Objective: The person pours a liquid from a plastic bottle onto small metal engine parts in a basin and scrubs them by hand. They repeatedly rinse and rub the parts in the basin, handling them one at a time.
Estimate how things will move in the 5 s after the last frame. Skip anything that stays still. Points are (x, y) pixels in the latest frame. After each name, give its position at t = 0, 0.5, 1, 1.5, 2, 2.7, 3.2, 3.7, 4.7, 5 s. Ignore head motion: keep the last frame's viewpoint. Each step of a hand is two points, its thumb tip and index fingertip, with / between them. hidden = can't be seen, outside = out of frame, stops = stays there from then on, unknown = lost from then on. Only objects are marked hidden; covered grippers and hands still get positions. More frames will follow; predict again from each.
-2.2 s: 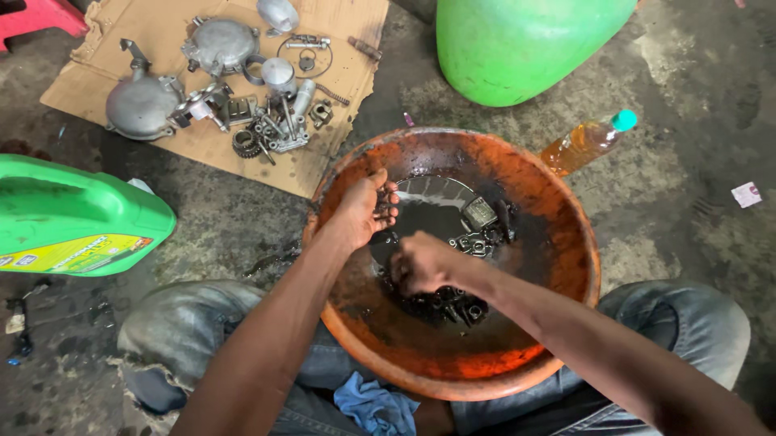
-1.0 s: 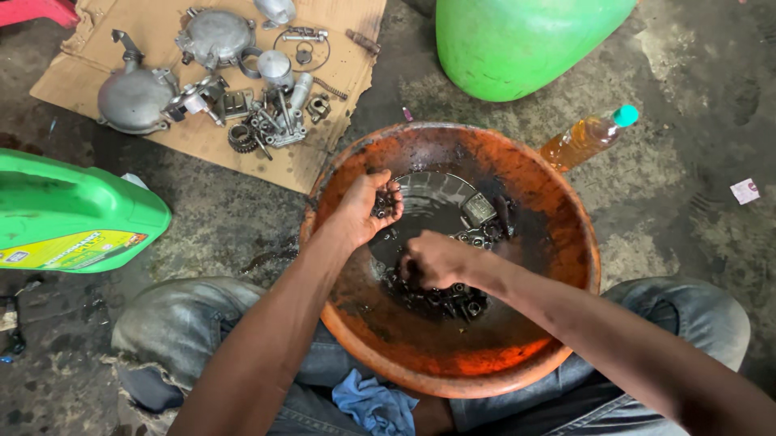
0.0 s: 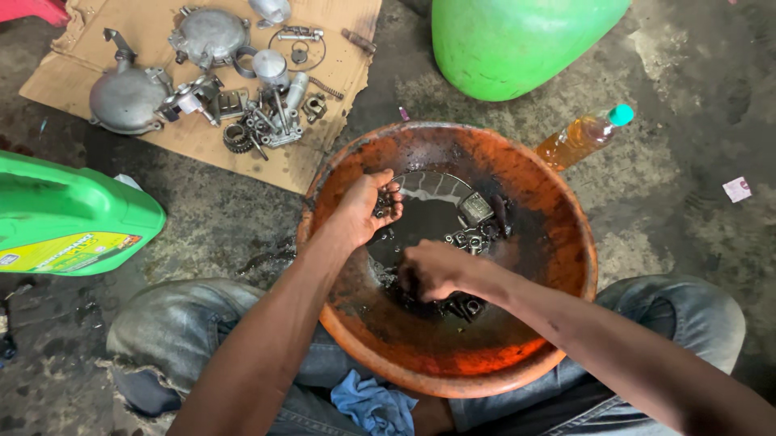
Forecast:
handful of small metal nuts and bolts: (384, 201) (385, 202) (386, 204) (388, 206) (403, 231) (385, 201) stops
left hand: (389, 171)/(391, 186) (390, 172)/(394, 184) (391, 179)/(395, 191) (388, 180)/(399, 190) (416, 207)/(417, 222) (385, 180)/(391, 194) (389, 178)/(392, 194) (390, 178)/(394, 195) (402, 179)/(401, 198) (388, 173)/(397, 190)
right hand: (425, 296)/(409, 288) (401, 234)/(400, 234) (419, 283)/(411, 274) (438, 300)/(427, 294) (437, 250)/(428, 245) (473, 305)/(472, 297) (461, 306)/(451, 297) (463, 296)/(450, 293) (448, 225)/(444, 229) (453, 273)/(450, 267)

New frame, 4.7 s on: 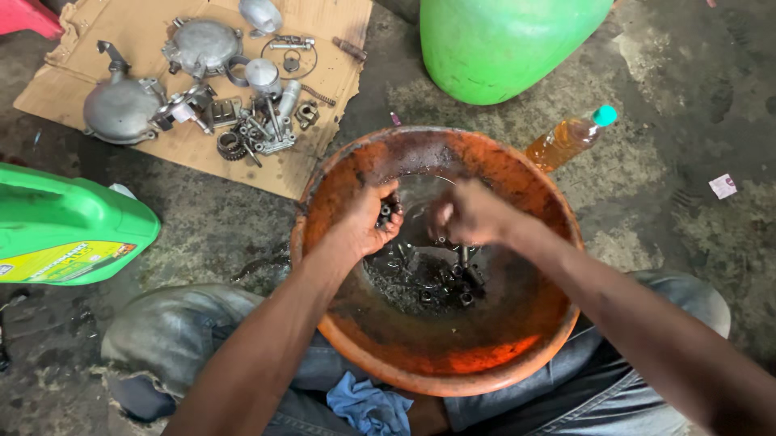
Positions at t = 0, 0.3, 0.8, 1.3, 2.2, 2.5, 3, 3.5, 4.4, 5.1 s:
handful of small metal nuts and bolts: (387, 210) (382, 207) (387, 213) (379, 198) (374, 191) (370, 195) (368, 194) (391, 199) (376, 186) (390, 200)
left hand: (393, 182)/(394, 201) (380, 175)/(389, 193) (387, 182)/(397, 196) (379, 174)/(383, 185) (377, 167)/(377, 182) (366, 166)/(373, 181) (361, 163)/(372, 178) (388, 176)/(406, 179) (368, 162)/(376, 165) (386, 176)/(398, 179)
right hand: (440, 225)/(436, 230) (446, 273)/(443, 267) (447, 242)/(445, 239) (442, 242)/(436, 229) (419, 241)/(397, 234) (414, 257)/(408, 250) (396, 247)/(393, 242) (418, 184)/(407, 183) (424, 229)/(416, 225) (437, 193)/(425, 184)

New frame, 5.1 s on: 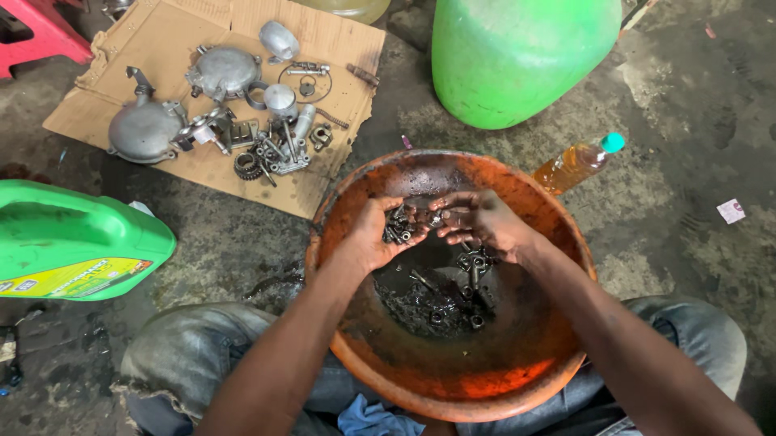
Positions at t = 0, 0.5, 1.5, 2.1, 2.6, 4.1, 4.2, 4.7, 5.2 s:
handful of small metal nuts and bolts: (400, 224) (406, 228) (381, 211) (386, 211) (385, 215) (386, 218) (389, 218) (389, 222) (403, 231)
left hand: (397, 200)/(409, 204) (404, 205)/(418, 210) (376, 185)/(381, 188) (379, 187)/(384, 191) (375, 188)/(386, 196) (379, 186)/(387, 195) (379, 188)/(385, 195) (385, 191)/(392, 205) (401, 206)/(410, 212)
right hand: (448, 219)/(435, 210) (438, 217)/(430, 207) (390, 251)/(395, 208) (465, 282)/(462, 273) (488, 304)/(484, 290) (417, 288)/(404, 272) (425, 306)/(409, 289) (479, 312)/(451, 304) (447, 253)/(440, 246)

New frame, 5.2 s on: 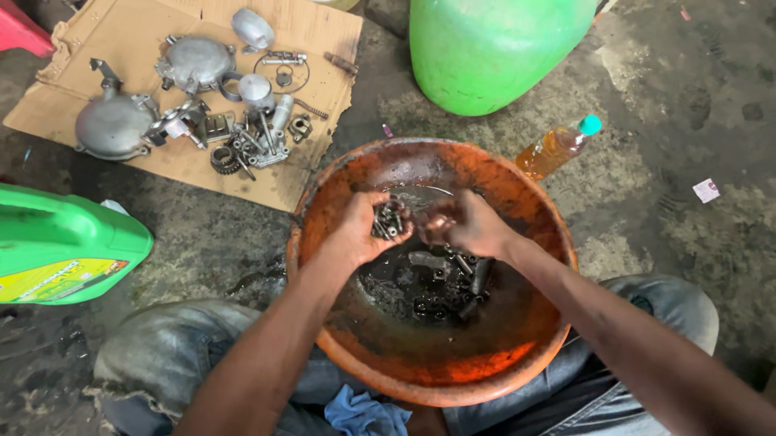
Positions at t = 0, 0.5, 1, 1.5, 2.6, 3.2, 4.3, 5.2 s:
handful of small metal nuts and bolts: (388, 220) (360, 203) (376, 217) (429, 201) (439, 197) (447, 204) (436, 214) (408, 220)
left hand: (385, 195)/(394, 201) (350, 179)/(359, 186) (376, 179)/(394, 178) (419, 170)/(440, 167) (427, 150)/(436, 131) (429, 165)/(444, 167) (416, 182)/(434, 174) (407, 184)/(435, 190)
right hand: (432, 241)/(425, 234) (382, 196)/(387, 204) (389, 197)/(377, 195) (442, 169)/(434, 153) (452, 164)/(439, 148) (444, 165)/(427, 173) (436, 184)/(425, 181) (424, 173)/(419, 167)

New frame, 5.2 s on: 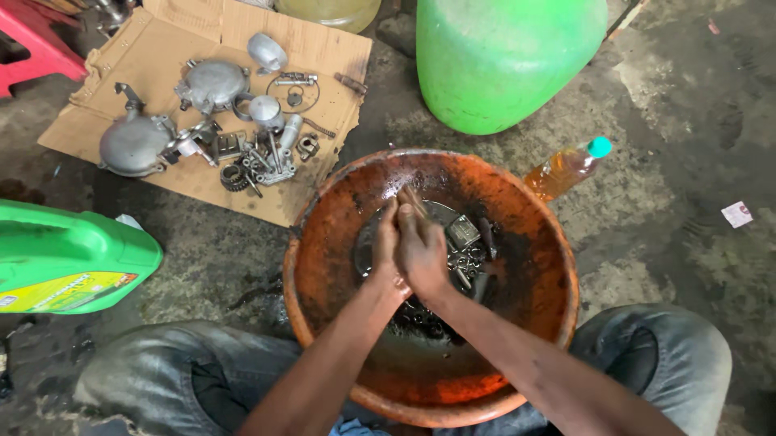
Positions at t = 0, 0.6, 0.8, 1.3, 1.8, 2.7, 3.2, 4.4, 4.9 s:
handful of small metal nuts and bolts: (399, 240) (384, 231) (365, 232) (378, 243) (414, 252) (419, 247) (416, 245) (399, 250) (407, 246)
left hand: (399, 204)/(426, 210) (375, 210)/(388, 201) (359, 204)/(370, 201) (359, 212)/(374, 213) (406, 220)/(426, 220) (393, 204)/(407, 216) (400, 208)/(415, 200) (406, 214)/(422, 211) (400, 206)/(424, 202)
right hand: (413, 193)/(410, 187) (436, 191)/(429, 189) (400, 208)/(404, 205) (389, 214)/(380, 228) (412, 217)/(410, 219) (420, 210)/(402, 215) (415, 210)/(401, 221) (414, 217)/(396, 208) (412, 215)/(404, 200)

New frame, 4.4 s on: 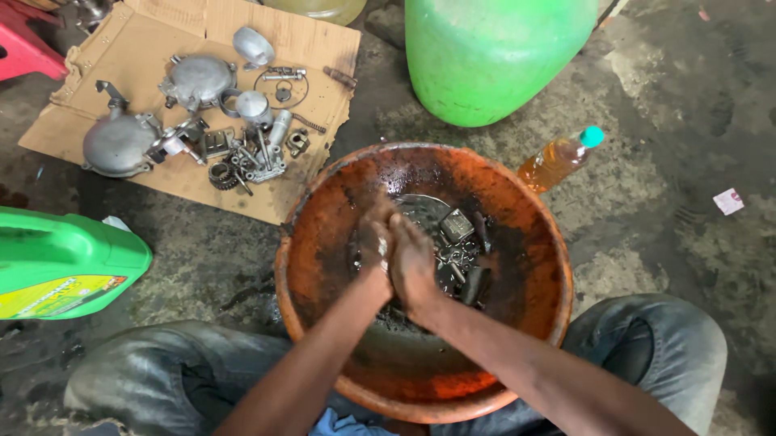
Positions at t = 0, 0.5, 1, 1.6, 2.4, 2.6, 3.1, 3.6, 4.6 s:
handful of small metal nuts and bolts: (390, 246) (398, 242) (409, 236) (398, 243) (405, 241) (400, 244) (383, 226) (358, 234) (393, 247)
left hand: (396, 209)/(413, 206) (390, 201)/(414, 197) (387, 200)/(405, 201) (389, 202)/(414, 203) (392, 207)/(412, 208) (392, 209)/(411, 207) (366, 209)/(385, 194) (353, 203)/(362, 200) (381, 211)/(409, 214)
right hand: (404, 212)/(386, 203) (403, 211)/(394, 195) (406, 205)/(390, 194) (406, 207)/(397, 203) (407, 205)/(390, 212) (409, 194)/(403, 191) (440, 179)/(427, 172) (386, 215)/(396, 216) (395, 220)/(389, 211)

